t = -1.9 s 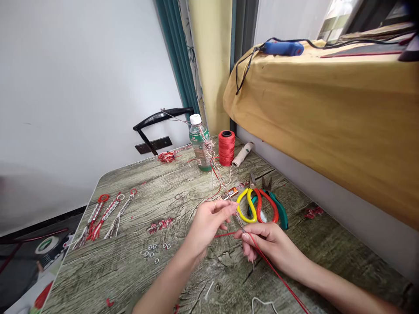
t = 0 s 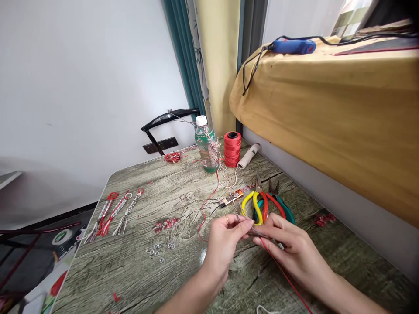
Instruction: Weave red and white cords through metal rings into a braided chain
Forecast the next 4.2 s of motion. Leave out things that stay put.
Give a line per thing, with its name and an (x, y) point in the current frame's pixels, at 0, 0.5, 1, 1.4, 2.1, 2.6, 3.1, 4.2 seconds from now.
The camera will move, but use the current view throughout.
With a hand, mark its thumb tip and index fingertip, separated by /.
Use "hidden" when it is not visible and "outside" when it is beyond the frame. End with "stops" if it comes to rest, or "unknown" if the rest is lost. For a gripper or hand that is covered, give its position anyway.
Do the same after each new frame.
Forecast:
grey-white cord bundle: (247, 225) (252, 228) (252, 228) (251, 191) (276, 204) (295, 210) (297, 206) (289, 214)
doubled red anchor cord: (288, 279) (306, 284) (302, 295) (312, 286) (336, 284) (371, 303) (379, 301) (348, 282)
left hand: (254, 220)/(254, 223) (254, 225)/(252, 227) (261, 229)/(261, 232) (237, 217)/(231, 216) (277, 222)/(293, 221) (288, 218)/(315, 215) (295, 214)/(301, 216) (292, 220)/(295, 222)
right hand: (259, 238)/(253, 235) (264, 235)/(276, 235) (258, 238)/(260, 233) (282, 224)/(271, 218) (290, 210)/(287, 203) (303, 209)/(306, 204) (317, 210)/(311, 198) (313, 222)/(301, 212)

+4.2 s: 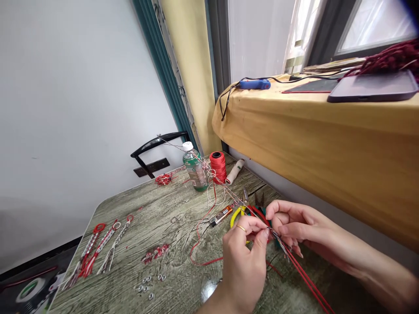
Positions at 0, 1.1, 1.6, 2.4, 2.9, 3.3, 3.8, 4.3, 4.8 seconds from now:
grey-white cord bundle: (262, 225) (260, 222) (255, 222) (269, 224) (274, 229) (272, 235) (270, 246) (263, 231) (264, 232)
doubled red anchor cord: (306, 281) (308, 286) (300, 268) (316, 281) (316, 285) (311, 282) (279, 260) (306, 277) (308, 281)
left hand: (266, 231)/(269, 232) (268, 233)/(264, 228) (248, 225)/(246, 223) (275, 230)/(281, 232) (274, 233)/(280, 238) (268, 231)/(270, 227) (261, 242)/(271, 249) (264, 255)/(268, 260) (263, 258)/(269, 256)
right hand: (277, 230)/(270, 222) (262, 213)/(263, 212) (261, 230)/(261, 227) (267, 210)/(279, 222) (283, 203)/(296, 216) (292, 249)/(314, 266) (289, 285)/(303, 294) (276, 236)/(260, 235) (282, 245)/(270, 234)

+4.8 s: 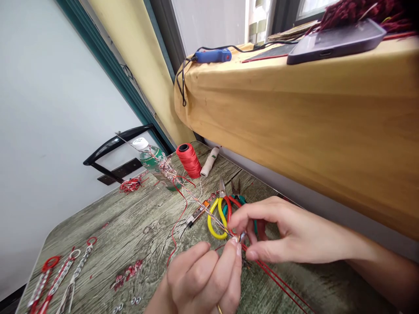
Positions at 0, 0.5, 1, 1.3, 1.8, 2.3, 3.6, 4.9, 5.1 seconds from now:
grey-white cord bundle: (232, 234) (231, 230) (230, 227) (230, 226) (230, 226) (233, 231) (222, 228) (218, 229) (221, 227)
doubled red anchor cord: (278, 281) (271, 270) (271, 270) (271, 270) (262, 266) (264, 270) (264, 267) (253, 265) (231, 242)
left hand: (231, 268)/(240, 260) (225, 251)/(230, 250) (218, 247)/(225, 242) (216, 238)/(228, 236) (228, 224)/(221, 219) (229, 230)/(234, 230) (224, 226)/(220, 222) (219, 235)/(210, 231) (221, 239)/(216, 237)
right hand: (250, 246)/(238, 236) (246, 229)/(253, 236) (242, 216)/(250, 226) (241, 214)/(248, 223) (243, 219)/(251, 230) (238, 228)/(248, 240) (234, 234)/(231, 232) (237, 245)/(224, 234) (234, 243)/(227, 234)

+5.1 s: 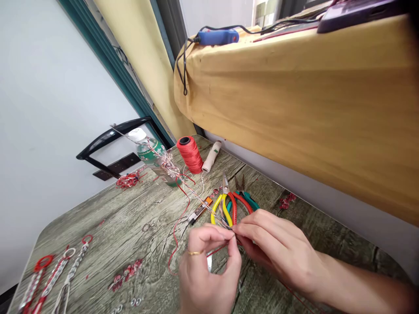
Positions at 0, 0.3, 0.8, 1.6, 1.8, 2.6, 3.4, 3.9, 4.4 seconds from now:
red working cord: (175, 229) (175, 229) (175, 229) (175, 229) (175, 229) (175, 229) (181, 175) (180, 176) (184, 174)
grey-white cord bundle: (227, 225) (231, 230) (232, 228) (233, 235) (232, 236) (234, 235) (221, 205) stops
doubled red anchor cord: (242, 244) (290, 291) (277, 273) (279, 281) (280, 282) (255, 245) stops
left hand: (229, 240)/(226, 239) (229, 240)/(232, 243) (226, 243)/(237, 246) (220, 248)/(229, 234) (222, 250)/(232, 236) (216, 243)/(226, 243) (178, 179)/(181, 176) (178, 180)/(179, 177) (180, 178)/(184, 178)
right hand: (244, 245)/(236, 235) (245, 241)/(244, 243) (241, 237)/(242, 239) (245, 238)/(236, 238) (245, 239)/(236, 239) (253, 226)/(259, 217) (193, 170)/(186, 167) (184, 174)/(182, 178) (187, 172)/(193, 180)

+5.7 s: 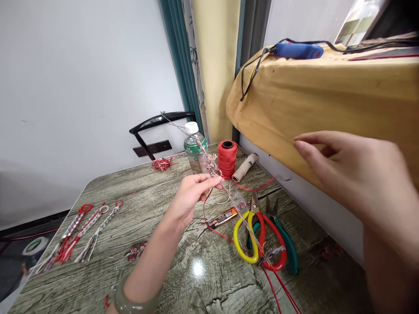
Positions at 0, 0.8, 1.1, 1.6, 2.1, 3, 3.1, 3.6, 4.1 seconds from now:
red working cord: (229, 181) (264, 182) hidden hidden (252, 203) (277, 193) (268, 198) (262, 219) (263, 220)
left hand: (221, 178)/(223, 183) (184, 200)/(192, 204) unknown
right hand: (295, 151)/(289, 148) (358, 193)/(342, 199) unknown

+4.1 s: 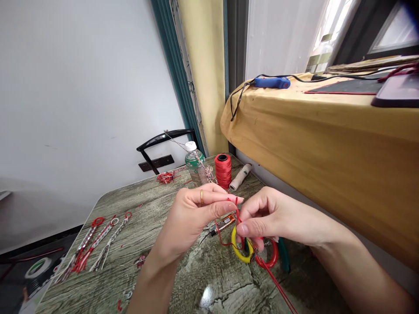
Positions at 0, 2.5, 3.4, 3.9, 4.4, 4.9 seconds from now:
red working cord: (236, 209) (280, 282) (240, 199) (223, 189) (215, 196) (215, 195)
white cord: (219, 208) (219, 208) (219, 208) (219, 208) (219, 208) (204, 214)
right hand: (237, 235)/(240, 244) (266, 213)/(265, 231) (262, 211)/(264, 221) (257, 193)/(260, 199) (247, 184)/(251, 192) (246, 177)/(244, 183)

